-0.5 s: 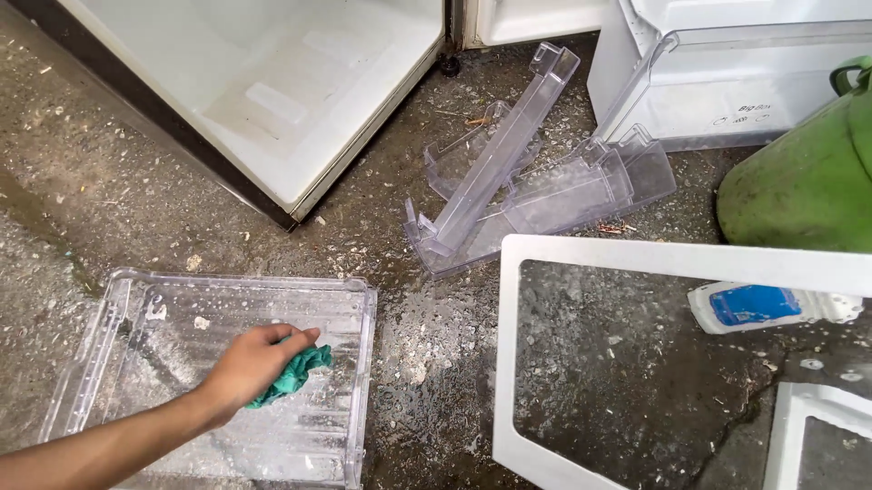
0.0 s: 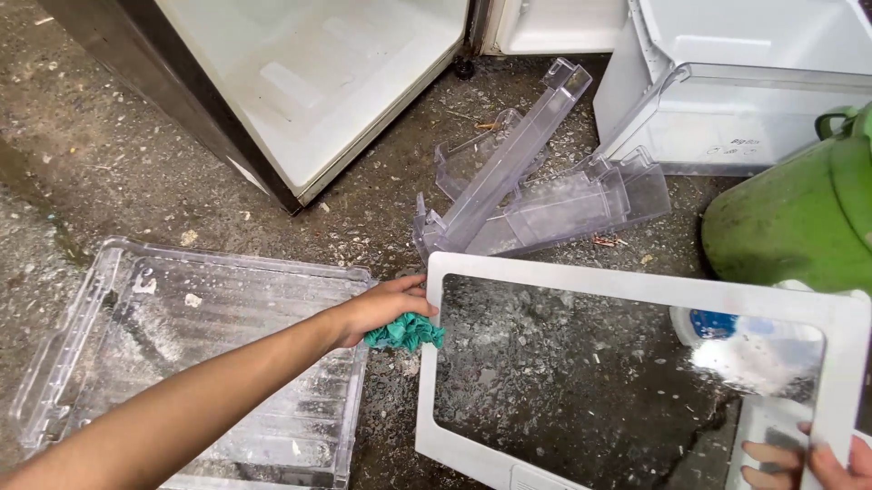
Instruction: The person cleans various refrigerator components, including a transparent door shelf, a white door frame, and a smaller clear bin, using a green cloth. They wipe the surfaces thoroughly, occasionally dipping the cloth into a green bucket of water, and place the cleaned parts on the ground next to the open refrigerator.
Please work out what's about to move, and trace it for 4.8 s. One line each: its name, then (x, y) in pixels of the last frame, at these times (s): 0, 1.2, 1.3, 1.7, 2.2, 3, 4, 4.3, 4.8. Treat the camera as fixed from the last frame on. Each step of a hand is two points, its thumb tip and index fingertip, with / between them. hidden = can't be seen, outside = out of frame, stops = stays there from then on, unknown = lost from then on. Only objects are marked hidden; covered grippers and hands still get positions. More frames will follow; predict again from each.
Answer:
green cloth: (403, 333) (391, 270) (405, 234) (721, 329) (563, 268) (570, 260) (514, 302) (503, 305) (533, 292)
white-framed glass shelf: (629, 381) (552, 351) (541, 352) (558, 343) (569, 354) (600, 394) (658, 369) (652, 381) (638, 383)
left hand: (432, 311)/(432, 285) (409, 235)/(407, 238) (422, 212)/(417, 213) (747, 352)/(719, 311) (593, 286)/(547, 265) (546, 281)/(566, 251) (524, 311)/(508, 293) (515, 311)/(497, 289) (537, 305)/(536, 283)
right hand: (806, 451)/(793, 425) (729, 297)/(719, 323) (729, 302)/(725, 334) (766, 299)/(739, 343) (763, 292)/(724, 339) (629, 356)/(624, 346) (719, 354)/(736, 362) (719, 359)/(745, 389) (704, 360)/(718, 390)

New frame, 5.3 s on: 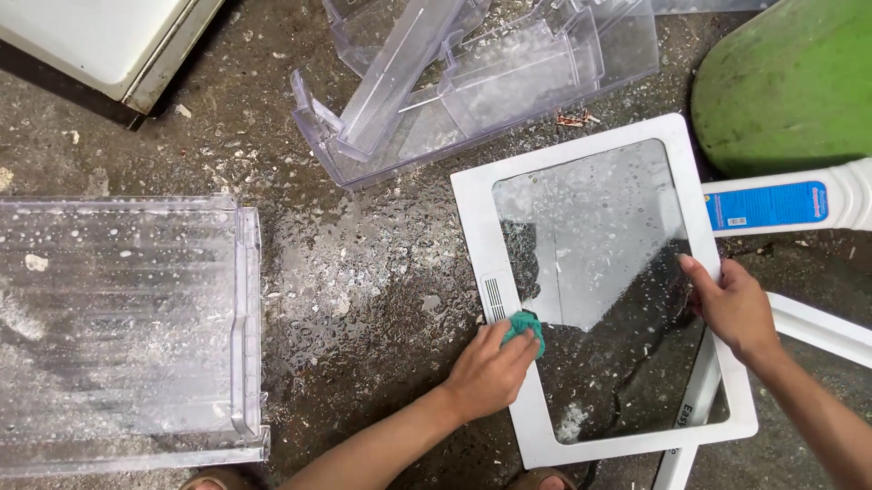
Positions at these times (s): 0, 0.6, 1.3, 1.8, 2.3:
green cloth: (523, 331) (518, 321) (527, 318) (531, 334) (515, 292)
white-framed glass shelf: (604, 290) (611, 289) (616, 298) stops
left hand: (524, 341)/(538, 328) (509, 327)/(532, 323) (516, 325)/(539, 321) (521, 340)/(541, 334) (525, 304)/(524, 294)
right hand: (685, 260)/(700, 293) (693, 261)/(710, 294) (698, 266)/(707, 296) stops

